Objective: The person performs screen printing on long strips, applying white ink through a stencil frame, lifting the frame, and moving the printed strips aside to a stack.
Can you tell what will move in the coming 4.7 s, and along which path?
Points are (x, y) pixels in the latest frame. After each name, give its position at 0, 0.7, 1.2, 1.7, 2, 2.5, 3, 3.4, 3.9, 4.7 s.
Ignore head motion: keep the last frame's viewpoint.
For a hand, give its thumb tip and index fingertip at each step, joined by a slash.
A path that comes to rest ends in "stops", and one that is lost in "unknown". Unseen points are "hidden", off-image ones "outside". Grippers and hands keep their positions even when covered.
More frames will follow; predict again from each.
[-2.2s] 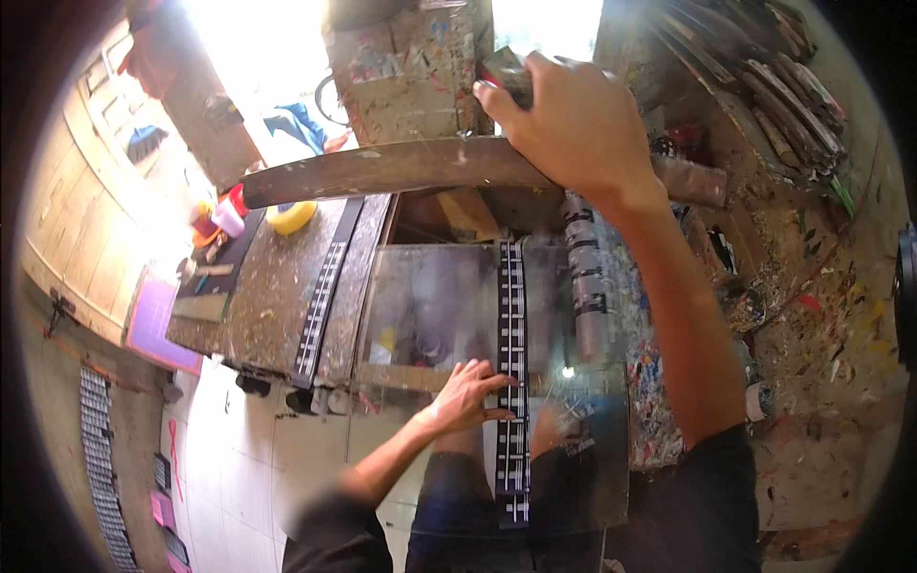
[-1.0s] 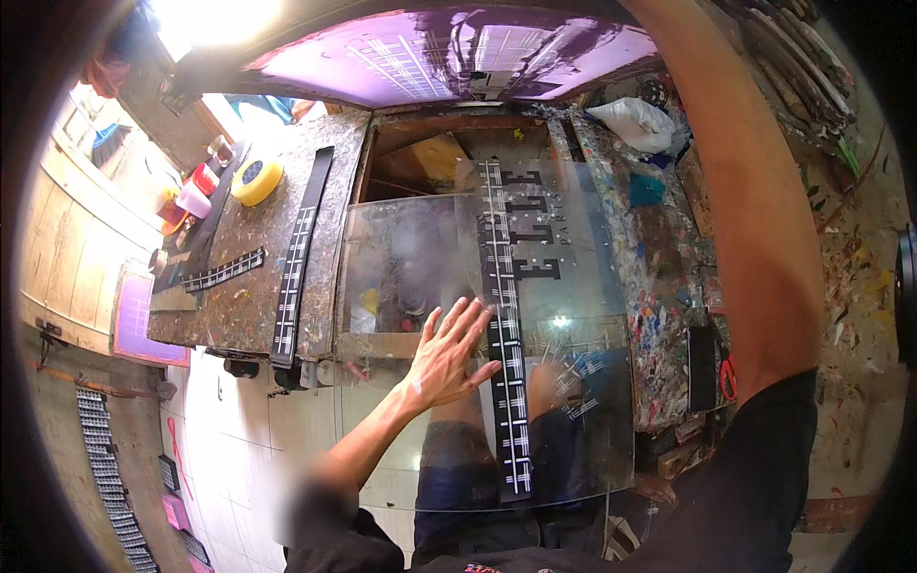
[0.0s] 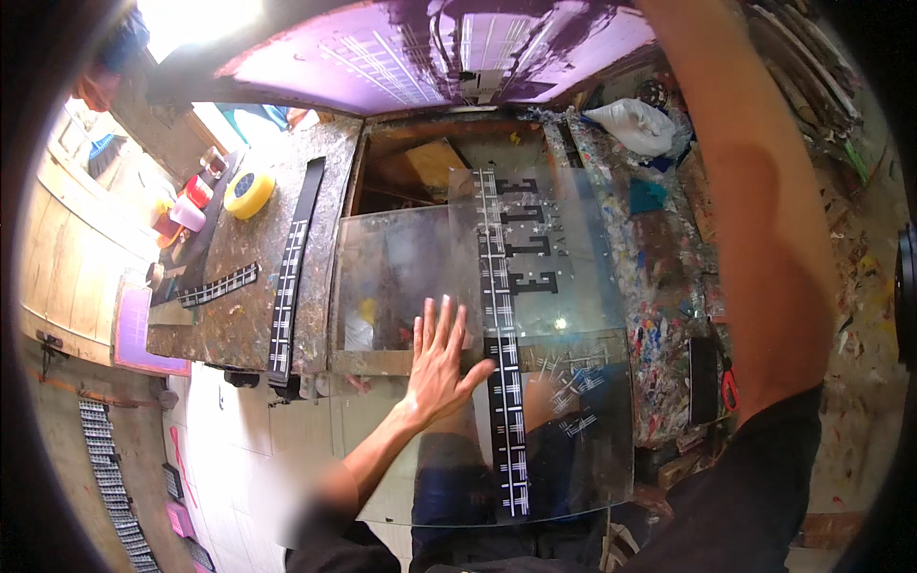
wooden screen printing frame with purple mesh: (437, 52) (475, 247) (457, 244) (463, 249) (463, 249) (436, 175) (441, 62) (437, 54) (448, 57) (431, 66)
small squeegee: hidden (499, 288) (485, 214) (475, 185) (498, 348) (493, 126) hidden hidden hidden hidden
clear glass plate: (481, 365) (492, 456) (492, 456) (492, 456) (492, 456) (492, 456) (492, 456) (492, 456) (492, 456) (479, 364)
black strip with white grid print: (504, 365) (504, 365) (504, 365) (504, 365) (504, 365) (504, 365) (449, 297) (241, 325) (182, 345) (182, 345)
left hand: (498, 368)/(463, 308) (395, 366)/(392, 372) (406, 378)/(395, 379) (406, 381)/(401, 392) (407, 376)/(400, 390) (440, 324)/(414, 286) (386, 330)/(394, 323) (176, 323)/(163, 307) unknown
right hand: outside (500, 303)/(497, 277) (486, 219)/(486, 211) (486, 192)/(482, 181) (508, 352)/(493, 344) (454, 128)/(516, 105) outside outside outside outside

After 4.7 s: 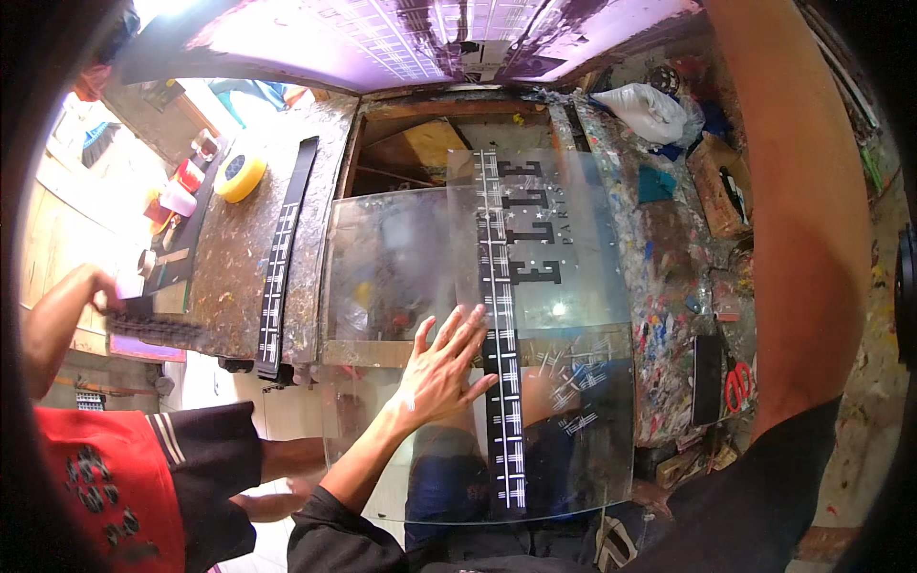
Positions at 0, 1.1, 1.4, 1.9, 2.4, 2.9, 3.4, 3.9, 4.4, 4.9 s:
wooden screen printing frame with purple mesh: (430, 36) (365, 148) (468, 221) (461, 225) (461, 225) (439, 65) (429, 22) (436, 17) (440, 27) (429, 30)
small squeegee: hidden (507, 71) (507, 283) (488, 162) (495, 333) outside outside hidden hidden hidden
clear glass plate: (477, 358) (481, 458) (481, 458) (481, 458) (481, 458) (481, 458) (481, 458) (480, 366) stops
black strip with white grid print: (503, 358) (503, 358) (503, 358) (503, 358) (503, 358) (503, 335) (331, 268) (223, 281) stops
left hand: (491, 376)/(483, 323) (358, 282)/(366, 241) (399, 355)/(404, 370) (401, 365)/(413, 383) (393, 365)/(395, 375) (497, 386)/(494, 355) (259, 296)/(260, 263) (434, 356)/(430, 319) (493, 375)/(483, 314) (490, 375)/(481, 319)
right hand: outside (443, 81)/(517, 70) (511, 300)/(510, 276) (490, 171)/(494, 155) (492, 328)/(503, 309) outside outside outside outside outside

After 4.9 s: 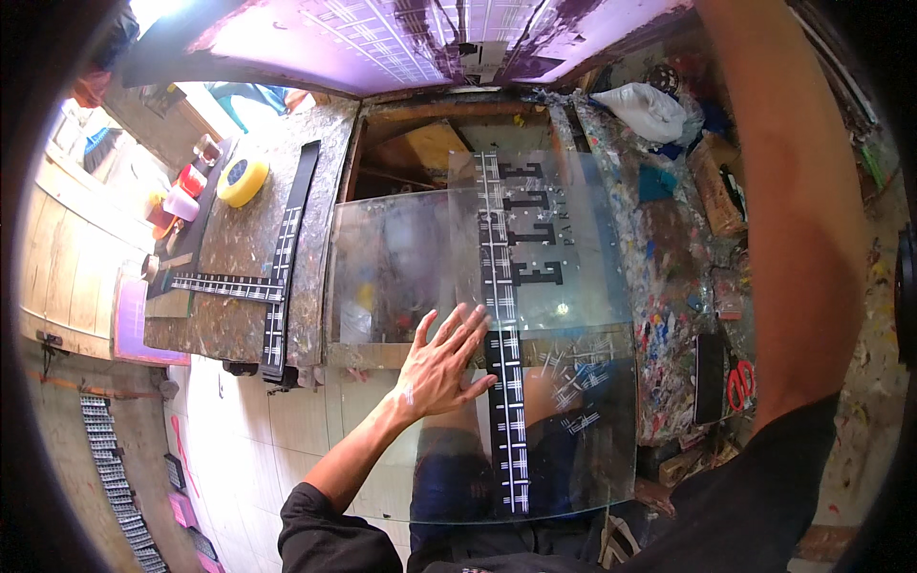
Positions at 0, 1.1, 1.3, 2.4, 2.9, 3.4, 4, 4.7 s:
wooden screen printing frame with purple mesh: (430, 37) (456, 237) (459, 230) (448, 235) (424, 80) (451, 28) (471, 8) (436, 41)
small squeegee: hidden (482, 288) (487, 176) (500, 332) outside hidden hidden hidden
clear glass plate: (481, 361) (477, 456) (477, 456) (477, 456) (477, 456) (477, 456) (477, 456) (482, 363)
black strip with white grid print: (506, 361) (506, 361) (506, 361) (506, 361) (502, 343) (435, 356) (242, 327) (249, 332)
left hand: (493, 377)/(484, 320) (408, 371)/(404, 379) (408, 370)/(405, 379) (389, 366)/(389, 380) (503, 449)/(504, 424) (404, 391)/(403, 381) (232, 306)/(222, 297) (494, 395)/(482, 333)
right hand: outside (502, 282)/(489, 275) (493, 193)/(492, 185) (502, 336)/(509, 306) outside outside outside outside

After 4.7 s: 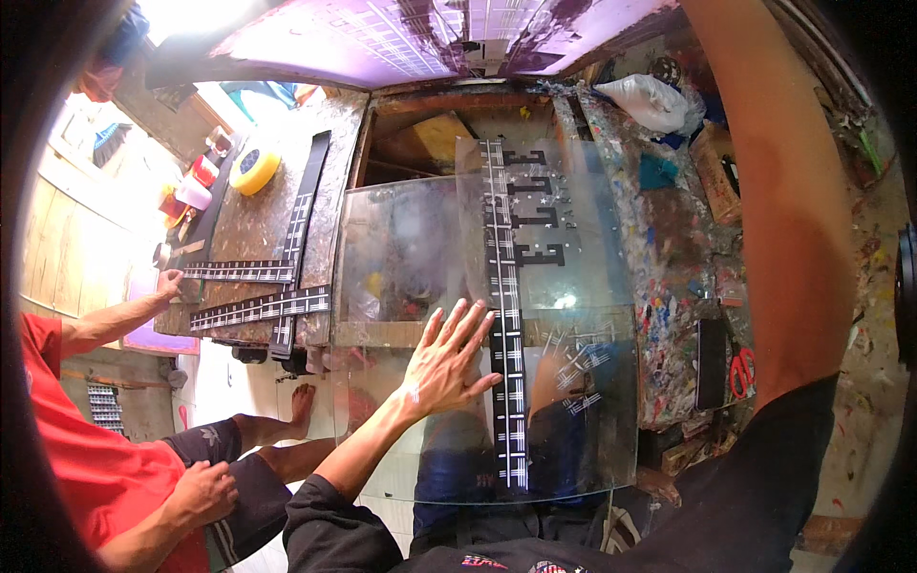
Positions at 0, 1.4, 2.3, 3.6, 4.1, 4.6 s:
wooden screen printing frame with purple mesh: (437, 34) (435, 32) (471, 213) (466, 223) (391, 141) (388, 89)
small squeegee: hidden hidden (512, 263) (505, 314) (500, 98) outside
clear glass plate: (484, 341) (485, 336) (455, 354) stops
black strip with white grid print: (507, 341) (507, 341) (507, 341) (507, 341) (507, 341) (428, 260)
left hand: (497, 375)/(485, 313) (492, 386)/(490, 327) (406, 334)/(408, 343) (418, 348)/(417, 361) (500, 396)/(495, 357) (344, 316)/(349, 301)
right hand: outside outside (514, 277)/(518, 252) (514, 323)/(512, 309) (450, 107)/(519, 93) outside

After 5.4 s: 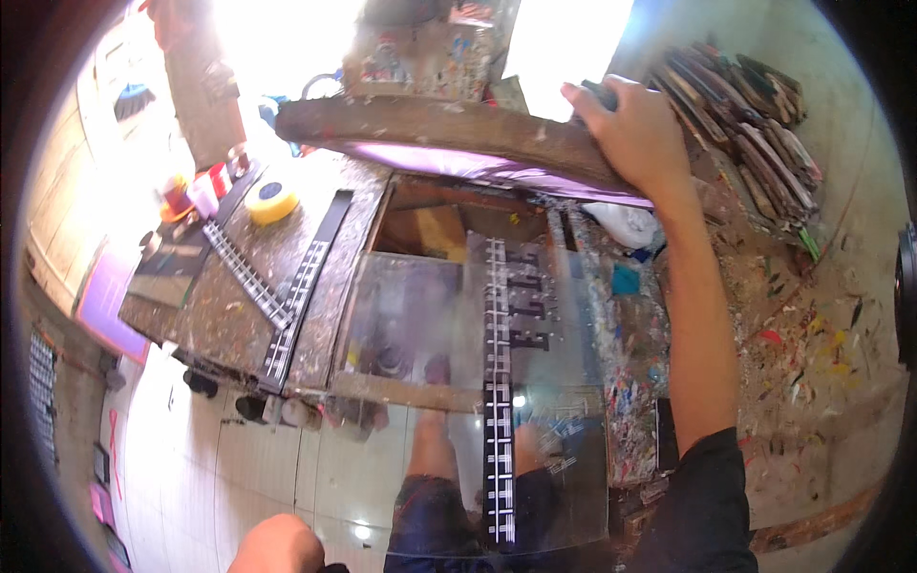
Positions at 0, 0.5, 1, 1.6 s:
wooden screen printing frame with purple mesh: (480, 150) (481, 150) (507, 154) (505, 143)
left hand: (399, 470)/(402, 438) (377, 471)/(373, 437) (467, 426)/(456, 378) (478, 436)/(471, 383)
right hand: (554, 102)/(593, 118) (580, 93)/(593, 91) (553, 44)/(566, 51) (535, 43)/(556, 49)

